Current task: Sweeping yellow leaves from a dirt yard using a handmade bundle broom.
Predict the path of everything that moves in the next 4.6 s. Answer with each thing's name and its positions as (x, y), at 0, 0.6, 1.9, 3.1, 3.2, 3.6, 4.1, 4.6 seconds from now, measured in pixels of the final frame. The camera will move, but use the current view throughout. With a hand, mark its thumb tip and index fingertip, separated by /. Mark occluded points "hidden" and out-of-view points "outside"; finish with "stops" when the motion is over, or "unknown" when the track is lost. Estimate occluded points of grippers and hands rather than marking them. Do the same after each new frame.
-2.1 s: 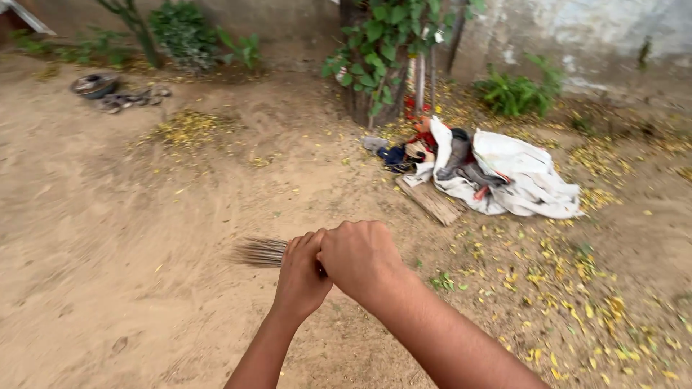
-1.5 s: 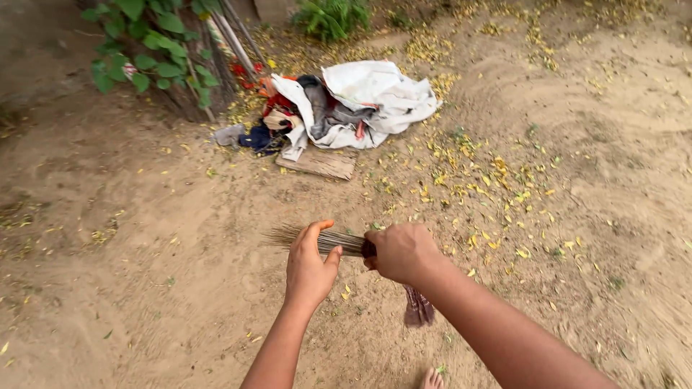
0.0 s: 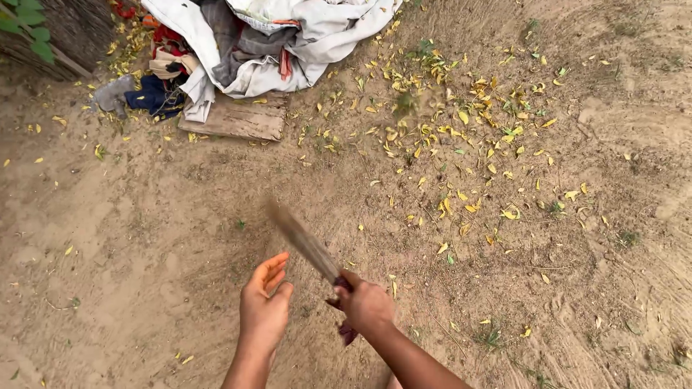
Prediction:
stick bundle broom tied with maroon cloth: (319, 259) (317, 186) (318, 89) (374, 19) (384, 28) (401, 35) (430, 74) (395, 111)
pile of yellow leaves: (465, 124) (465, 124) (454, 107) (469, 107) (469, 112) (481, 110) (483, 111) (487, 123)
left hand: (287, 287)/(283, 256) (334, 201)/(338, 208) (315, 121)/(313, 95) (360, 41)/(364, 27) (375, 49)/(377, 34) (374, 51)/(393, 32) (400, 95)/(409, 79) (403, 87)/(398, 99)
right hand: (344, 282)/(351, 266) (341, 219)/(338, 217) (371, 89)/(371, 97) (420, 3)/(414, 21) (427, 4)/(421, 23) (445, 22)/(436, 39) (451, 44)/(442, 61) (396, 126)/(409, 125)

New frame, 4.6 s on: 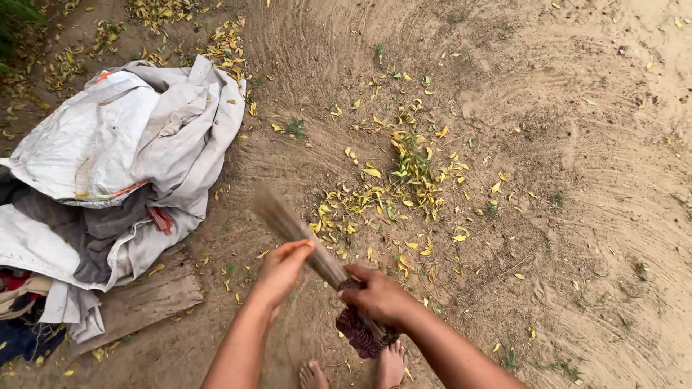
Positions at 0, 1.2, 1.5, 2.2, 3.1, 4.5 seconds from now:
stick bundle broom tied with maroon cloth: (324, 265) (443, 329) (484, 279) (524, 334) (547, 311) (510, 233)
pile of yellow leaves: (398, 182) (398, 182) (431, 172) (464, 199) (464, 199) (490, 144)
left hand: (319, 247)/(318, 244) (420, 288)/(396, 271) (441, 278)/(416, 259) (452, 283)/(426, 262) (473, 271)/(457, 248) (479, 193)/(467, 176)
right hand: (339, 291)/(347, 262) (470, 337)/(458, 319) (511, 306)/(499, 289) (553, 335)/(535, 319) (542, 336)/(550, 320) (520, 285)/(526, 250)

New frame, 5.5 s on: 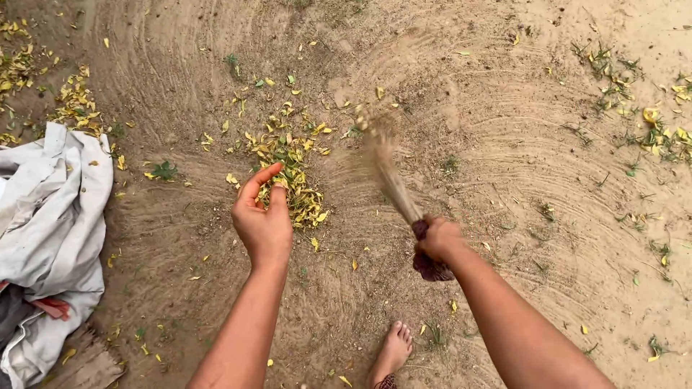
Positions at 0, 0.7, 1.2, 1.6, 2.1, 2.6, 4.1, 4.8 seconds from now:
stick bundle broom tied with maroon cloth: (405, 205) (378, 216) (351, 181) (326, 94) (305, 83) (294, 131) outside hidden
pile of yellow leaves: (287, 171) (287, 180) (281, 187) (274, 186) (274, 186) (261, 188) (250, 248) (250, 248)
left hand: (280, 188)/(276, 169) (279, 173)/(278, 158) (266, 152)/(265, 140) (240, 128)/(237, 117) (223, 133)/(219, 124) (214, 141)/(209, 132) (83, 169)/(18, 66) unknown
right hand: (421, 242)/(434, 211) (416, 253)/(409, 220) (388, 194)/(381, 182) (355, 118)/(354, 108) (343, 80)/(323, 82) (329, 113)/(315, 119) outside unknown

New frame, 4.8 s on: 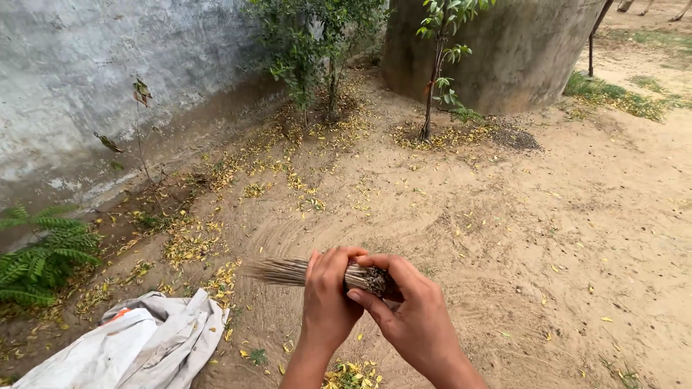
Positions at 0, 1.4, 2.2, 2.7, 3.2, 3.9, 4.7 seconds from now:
stick bundle broom tied with maroon cloth: (330, 274) (355, 229) (255, 386) outside hidden hidden hidden
left hand: (362, 280)/(360, 257) (347, 232)/(344, 214) outside outside unknown
right hand: (352, 295)/(363, 262) (362, 251)/(346, 214) outside/(227, 372) outside unknown

